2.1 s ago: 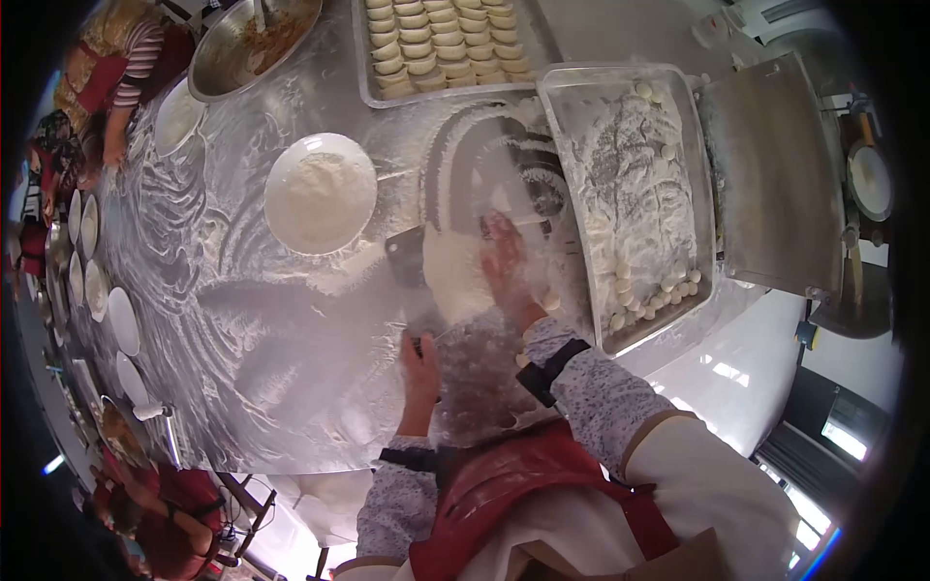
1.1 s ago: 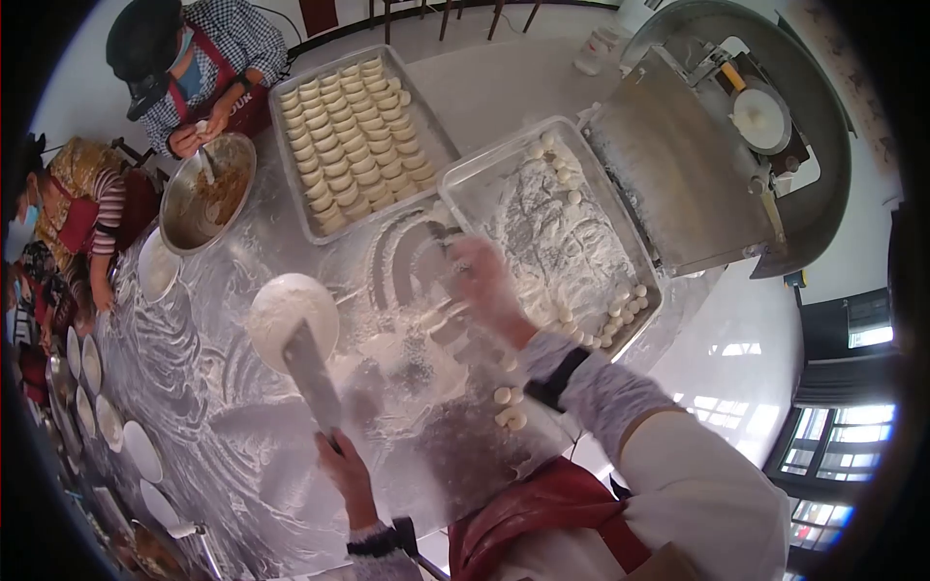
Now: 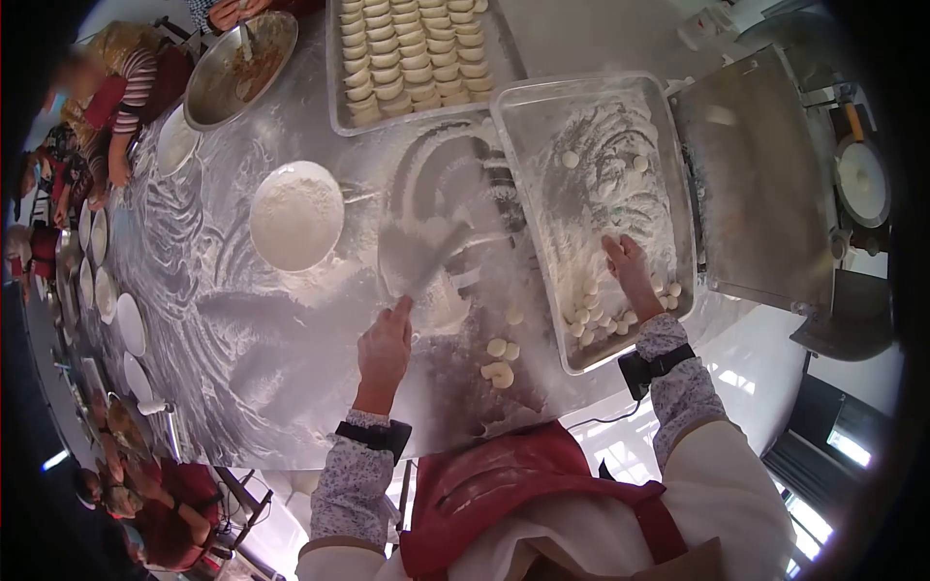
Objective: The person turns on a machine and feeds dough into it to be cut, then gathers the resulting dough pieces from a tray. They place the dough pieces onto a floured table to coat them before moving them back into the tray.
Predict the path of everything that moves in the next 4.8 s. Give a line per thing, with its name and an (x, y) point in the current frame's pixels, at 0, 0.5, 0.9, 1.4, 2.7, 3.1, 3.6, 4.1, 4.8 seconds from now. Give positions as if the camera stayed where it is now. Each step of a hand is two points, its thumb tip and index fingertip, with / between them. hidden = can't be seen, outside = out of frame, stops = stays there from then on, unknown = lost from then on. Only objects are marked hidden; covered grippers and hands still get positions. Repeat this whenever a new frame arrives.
cleaver with black handle: (430, 264) (376, 316) (385, 332) (395, 333) (361, 313) (367, 313) stops
left hand: (401, 318)/(398, 298) (381, 365)/(384, 367) (393, 382)/(392, 382) (407, 374)/(410, 374) (368, 350)/(365, 352) (382, 371)/(358, 350) (526, 284)/(512, 262) (551, 240)/(535, 219) (522, 256)/(515, 239)
right hand: (605, 250)/(605, 246) (605, 274)/(608, 255) (604, 291)/(600, 285) (476, 297)/(476, 264) (608, 292)/(627, 258) (613, 307)/(630, 275) (613, 268)/(626, 239) (631, 120)/(637, 107) (565, 258)/(557, 227)

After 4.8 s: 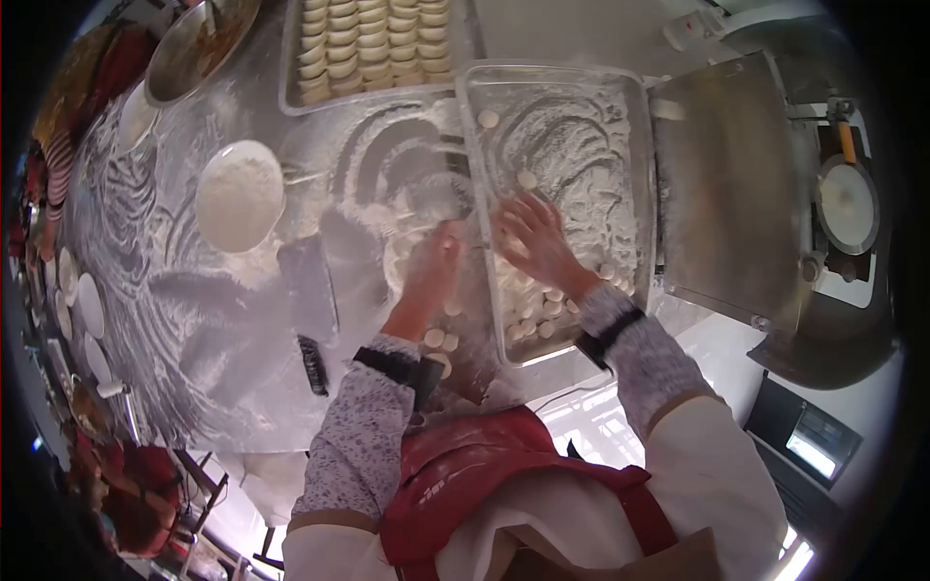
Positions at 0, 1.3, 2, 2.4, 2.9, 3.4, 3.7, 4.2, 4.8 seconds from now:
lump of dough scraps: (439, 350) (420, 362) (416, 368) (450, 360) stops
left hand: (461, 247)/(456, 228) (428, 398)/(422, 369) (432, 401)/(419, 360) (437, 335)/(430, 303) (582, 112)/(587, 80) (566, 284)/(575, 272) (502, 341)/(515, 324) (485, 337)/(474, 317) (500, 293)/(486, 290)
right hand: (508, 251)/(501, 219) (429, 363)/(421, 354) (449, 387)/(419, 375) (590, 311)/(619, 298) (588, 298)/(612, 269) (581, 243)/(598, 209) (572, 285)/(588, 251) (544, 254)/(570, 225) (510, 171)/(518, 127)

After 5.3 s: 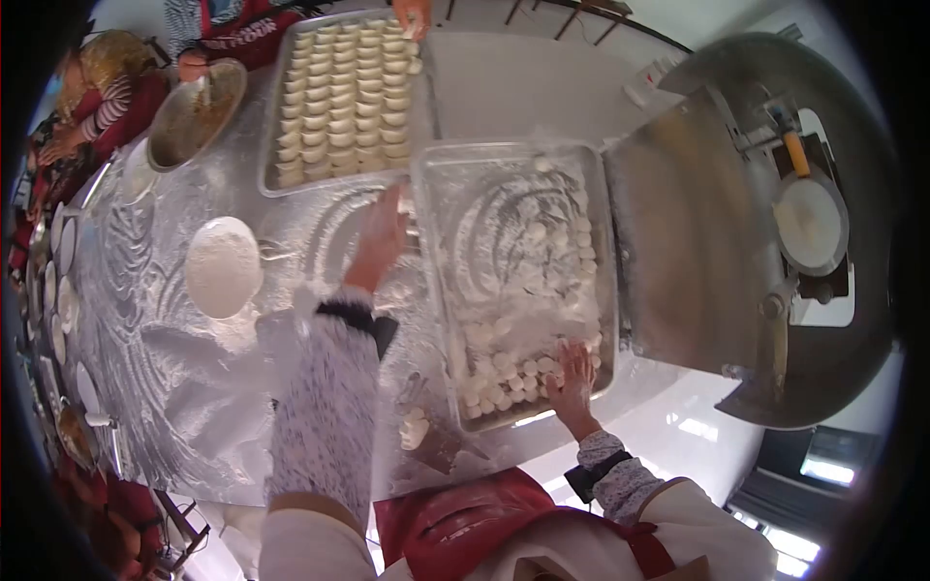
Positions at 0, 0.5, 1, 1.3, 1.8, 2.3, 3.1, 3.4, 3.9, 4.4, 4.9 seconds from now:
handful of small dough pieces: hidden hidden hidden hidden hidden (541, 386) (549, 332) (425, 353) (151, 332) (127, 303) (127, 303)
left hand: (405, 216)/(403, 189) (450, 349)/(430, 329) (461, 375)/(437, 352) (461, 374)/(437, 352) (462, 373)/(435, 349) (478, 417)/(468, 391) (548, 343)/(539, 318) (403, 360)/(411, 340) (131, 345)/(142, 332) (235, 408)/(246, 392) (453, 392)/(455, 378)
right hand: (551, 376)/(563, 342) (495, 401)/(503, 365) (529, 237)/(549, 204) (544, 221)/(564, 196) (539, 360)/(543, 330) (577, 373)/(602, 342) (555, 338)/(563, 320) (433, 362)/(441, 338) (134, 358)/(136, 331) (374, 375)/(378, 354) (548, 194)/(556, 166)

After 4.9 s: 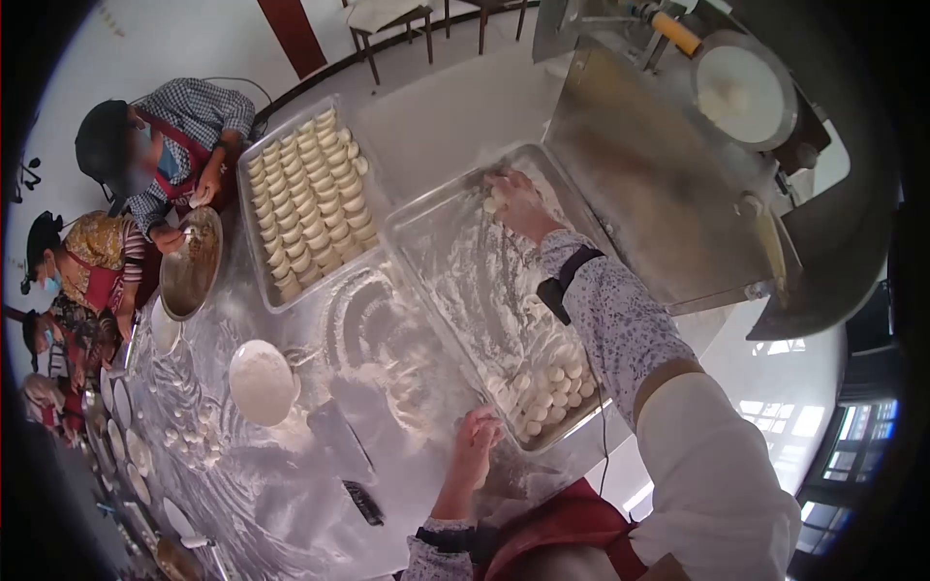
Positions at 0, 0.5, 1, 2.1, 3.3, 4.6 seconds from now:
left hand: (487, 422)/(488, 409) (279, 379)/(270, 366) (349, 366)/(345, 345) (587, 368)/(579, 356) (509, 361)/(498, 334) (281, 386)/(273, 374)
right hand: (504, 210)/(498, 181) (546, 324)/(544, 306) (542, 321)/(531, 319) (612, 349)/(598, 332) (570, 302)/(579, 262) (529, 308)/(529, 298)

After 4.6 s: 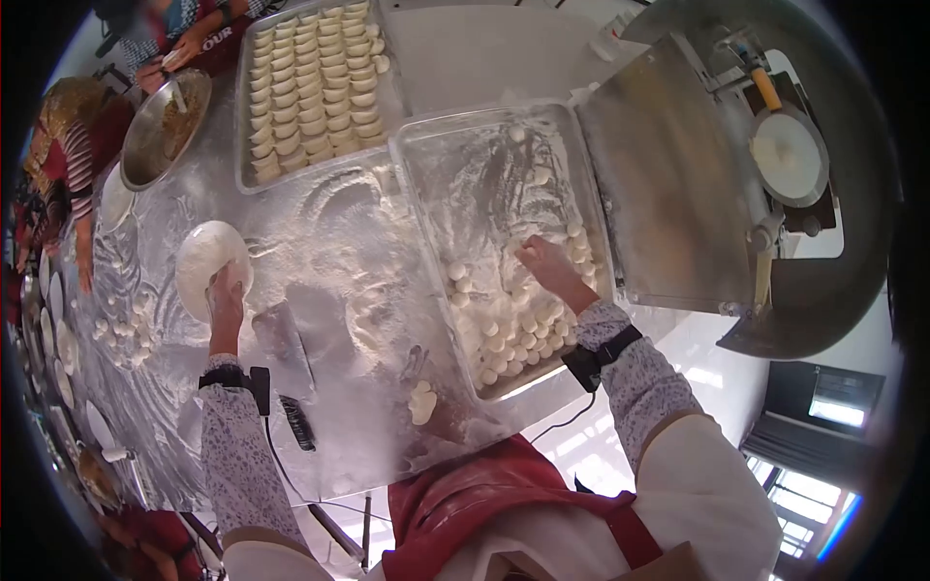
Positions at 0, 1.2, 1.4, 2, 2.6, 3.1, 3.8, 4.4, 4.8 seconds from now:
left hand: (232, 280)/(226, 264) (452, 322)/(440, 316) (453, 322)/(441, 316) (456, 322)/(444, 317) (456, 323)/(444, 318) (457, 324)/(445, 322) (457, 324)/(446, 322) (432, 412)/(417, 384) (451, 416)/(441, 398)
right hand: (520, 255)/(521, 245) (508, 164)/(531, 130) (464, 257)/(459, 224) (525, 325)/(534, 290) (549, 232)/(574, 200) (542, 222)/(562, 190) (515, 274)/(525, 241) (594, 361)/(590, 339) (702, 369)/(709, 354)

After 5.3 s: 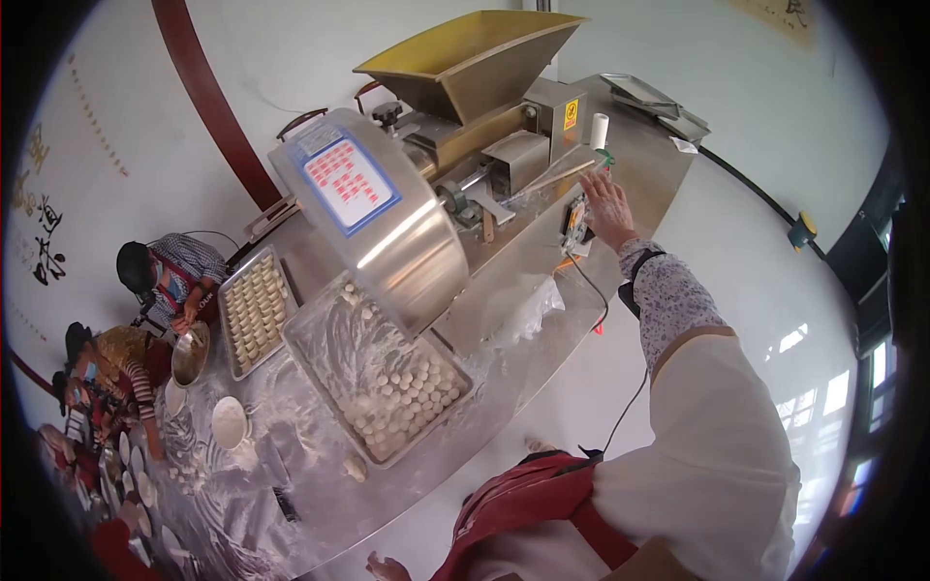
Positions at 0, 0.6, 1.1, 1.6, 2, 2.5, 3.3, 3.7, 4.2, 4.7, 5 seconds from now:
left hand: (387, 556)/(371, 550) (450, 539)/(438, 534) (455, 535)/(442, 531) (345, 388)/(341, 378) (356, 309)/(354, 299) (364, 416)/(370, 399) (346, 385)/(343, 379) (353, 381)/(356, 376) (378, 399)/(376, 388) (355, 392)/(361, 391) (366, 390)/(364, 386)
right hand: (591, 219)/(584, 179) (582, 212)/(568, 178) (581, 210)/(569, 178) (533, 337)/(515, 322) (471, 416)/(459, 405) (406, 395)/(401, 370) (443, 403)/(444, 399) (393, 400)/(398, 384) (391, 401)/(392, 388) (391, 383)/(389, 383) (380, 387)/(378, 388)

